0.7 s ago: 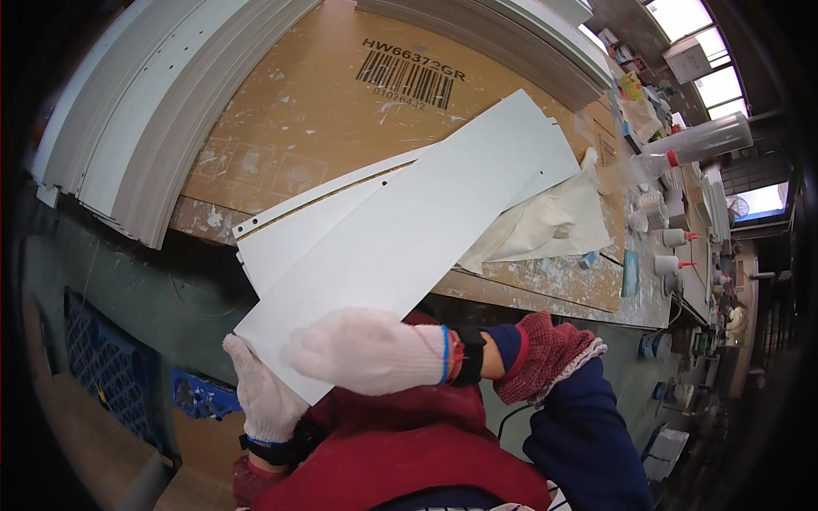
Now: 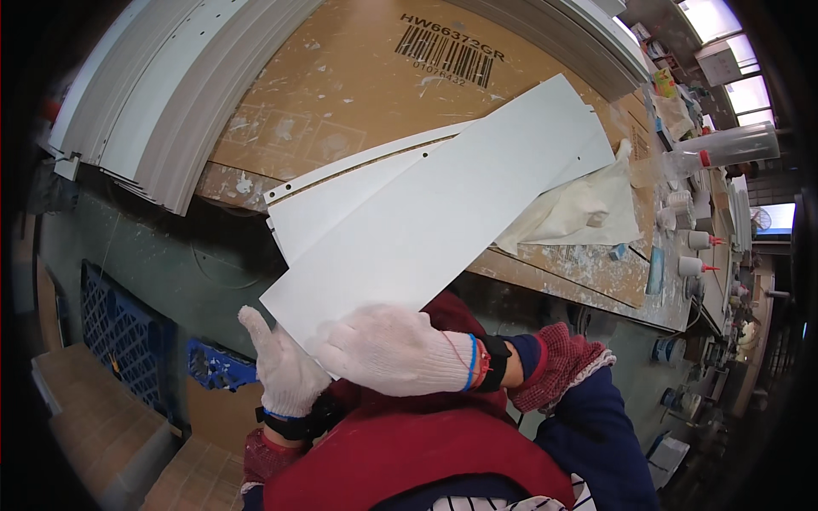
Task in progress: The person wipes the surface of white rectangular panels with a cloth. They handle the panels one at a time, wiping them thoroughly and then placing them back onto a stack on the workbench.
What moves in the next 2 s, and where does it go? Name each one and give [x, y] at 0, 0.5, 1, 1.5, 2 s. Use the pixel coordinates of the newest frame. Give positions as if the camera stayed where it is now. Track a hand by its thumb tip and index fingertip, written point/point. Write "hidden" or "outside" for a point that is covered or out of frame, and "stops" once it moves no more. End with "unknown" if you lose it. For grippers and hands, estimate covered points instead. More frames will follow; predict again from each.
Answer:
white rectangular panel: [435, 215] [428, 218] [447, 205] [412, 228] [405, 242]
small metal scraper blade: hidden [552, 230] [571, 232] hidden hidden
left hand: [239, 309]/[306, 275] [246, 309]/[295, 276] [300, 315]/[308, 298] [246, 304]/[278, 278] [294, 367]/[278, 296]
right hand: [355, 349]/[345, 339] [552, 243]/[551, 238] [576, 240]/[578, 233] [563, 221]/[557, 201] [545, 201]/[512, 189]

